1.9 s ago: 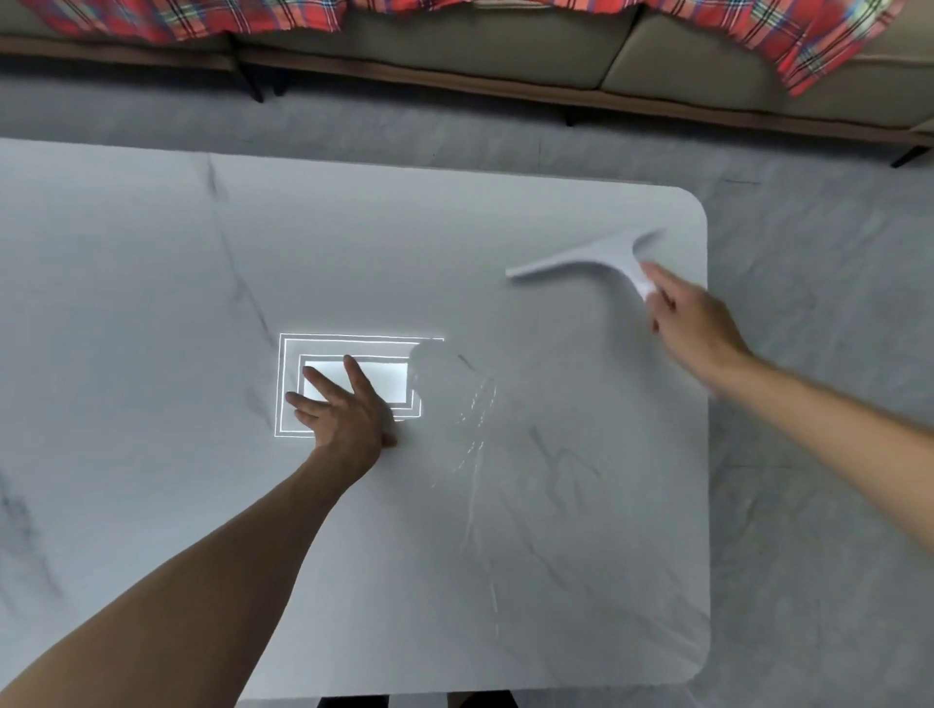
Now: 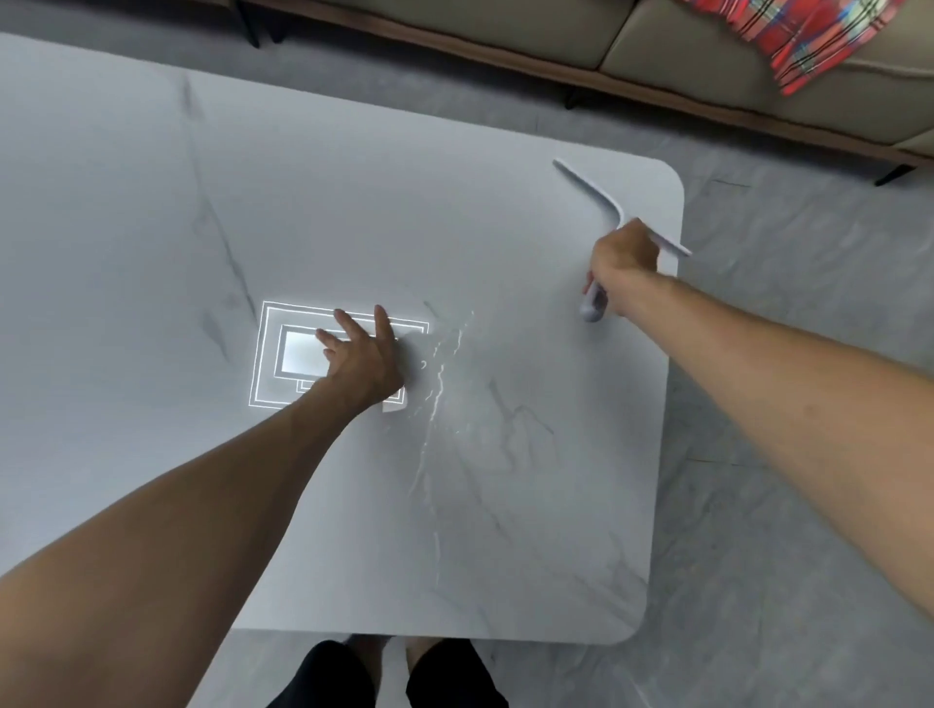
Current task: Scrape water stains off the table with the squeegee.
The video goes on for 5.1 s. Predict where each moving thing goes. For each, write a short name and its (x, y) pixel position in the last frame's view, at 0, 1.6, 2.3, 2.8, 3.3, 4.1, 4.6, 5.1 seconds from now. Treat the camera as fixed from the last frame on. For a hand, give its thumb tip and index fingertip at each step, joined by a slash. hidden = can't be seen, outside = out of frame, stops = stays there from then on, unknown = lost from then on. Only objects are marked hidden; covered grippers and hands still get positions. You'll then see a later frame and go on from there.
white squeegee with grey handle: (620, 219) (482, 461) (249, 562) (489, 529) (306, 641) (595, 573) (339, 672) (219, 627)
left hand: (384, 356)/(363, 304) (300, 498)/(270, 466) (193, 544)/(208, 554) (294, 551)/(291, 534) (260, 593)/(252, 562) (440, 616)/(430, 580) (260, 673)/(252, 650) (192, 641)/(182, 626)
right hand: (625, 246)/(617, 244) (526, 508)/(512, 463) (304, 562)/(281, 537) (547, 549)/(524, 520) (353, 640)/(336, 609) (639, 571)/(612, 545) (377, 652)/(353, 630) (262, 590)/(243, 577)

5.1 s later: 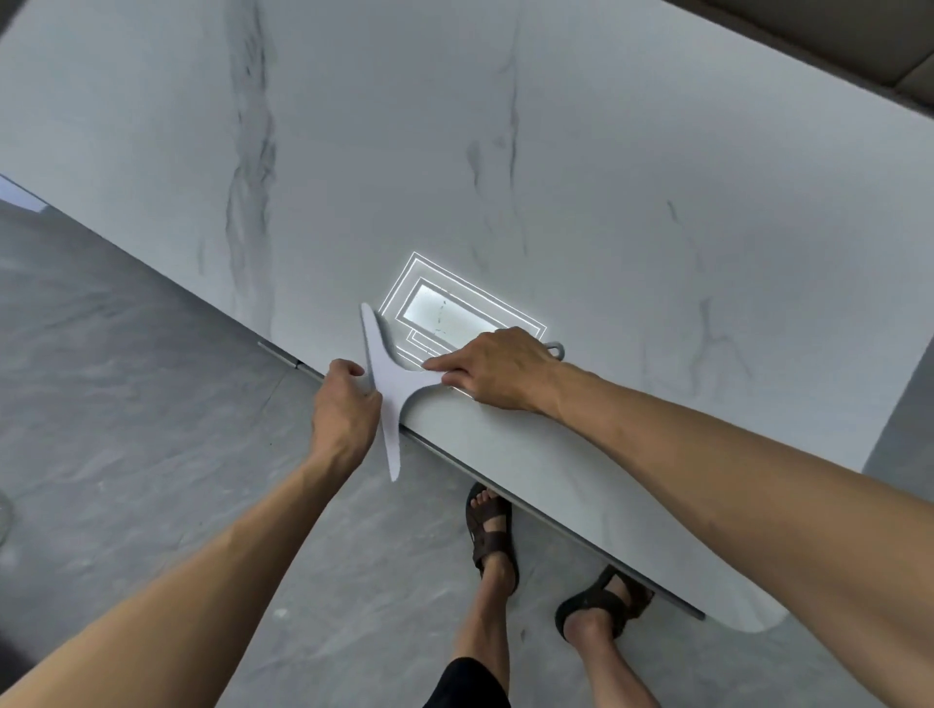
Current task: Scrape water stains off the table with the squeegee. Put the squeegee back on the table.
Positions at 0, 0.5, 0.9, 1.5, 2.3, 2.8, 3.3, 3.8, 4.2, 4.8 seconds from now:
white squeegee with grey handle: (401, 382) (645, 359) (770, 411) (858, 453) outside outside hidden hidden hidden outside
left hand: (370, 390)/(367, 375) (530, 391)/(528, 374) (614, 435)/(607, 406) (626, 447)/(618, 425) unknown
right hand: (449, 367)/(431, 357) (717, 381)/(693, 358) (859, 453)/(838, 423) outside outside unknown

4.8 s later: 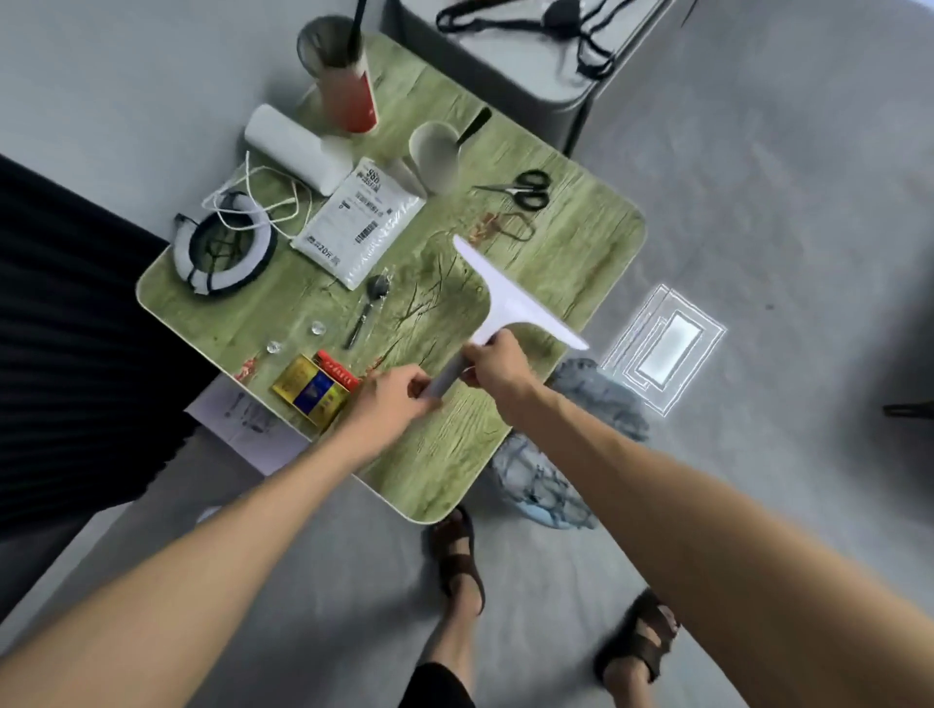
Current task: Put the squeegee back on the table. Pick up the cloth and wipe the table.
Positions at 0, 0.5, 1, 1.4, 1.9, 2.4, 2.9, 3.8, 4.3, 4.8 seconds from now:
white squeegee with grey handle: (498, 315) (478, 312) (459, 305) (459, 305) (459, 305) hidden hidden hidden hidden hidden
frayed grey cloth: (562, 453) (562, 453) (562, 453) (594, 456) outside outside outside outside outside outside
left hand: (442, 396)/(428, 392) (446, 382)/(442, 363) (542, 440)/(513, 407) (607, 454)/(586, 435) outside unknown
right hand: (466, 356)/(464, 359) (491, 362)/(491, 367) (643, 476)/(637, 472) (648, 502)/(663, 474) outside unknown

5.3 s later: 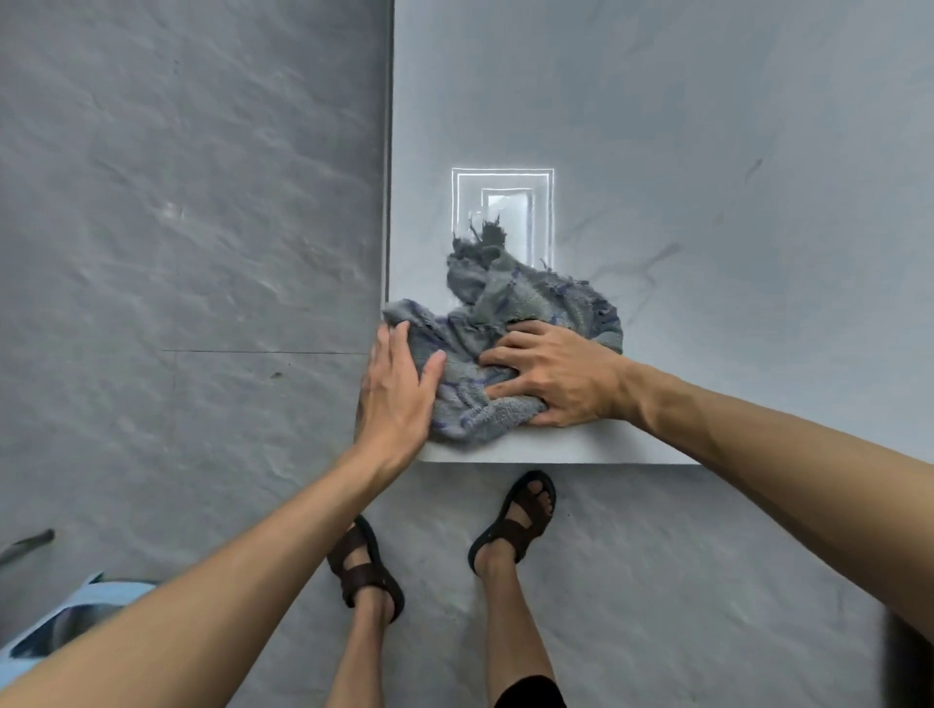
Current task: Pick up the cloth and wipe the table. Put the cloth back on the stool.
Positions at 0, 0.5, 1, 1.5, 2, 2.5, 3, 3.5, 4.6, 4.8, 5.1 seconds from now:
frayed grey cloth: (496, 336) (826, 349) (597, 357) (522, 408) (850, 375) (538, 352) (530, 348) (72, 518) outside outside outside
left hand: (436, 350)/(402, 318) (487, 344)/(456, 325) (382, 339)/(367, 328) (467, 390)/(447, 369) (514, 393)/(505, 377) (371, 367)/(369, 353) (287, 477)/(291, 464) (88, 623)/(40, 549) outside outside outside
right hand: (514, 419)/(493, 391) (804, 381)/(819, 368) (509, 368)/(541, 356) (548, 481)/(523, 452) (813, 372)/(846, 386) (560, 414)/(535, 374) (463, 355)/(496, 339) (90, 506)/(101, 500) outside outside outside

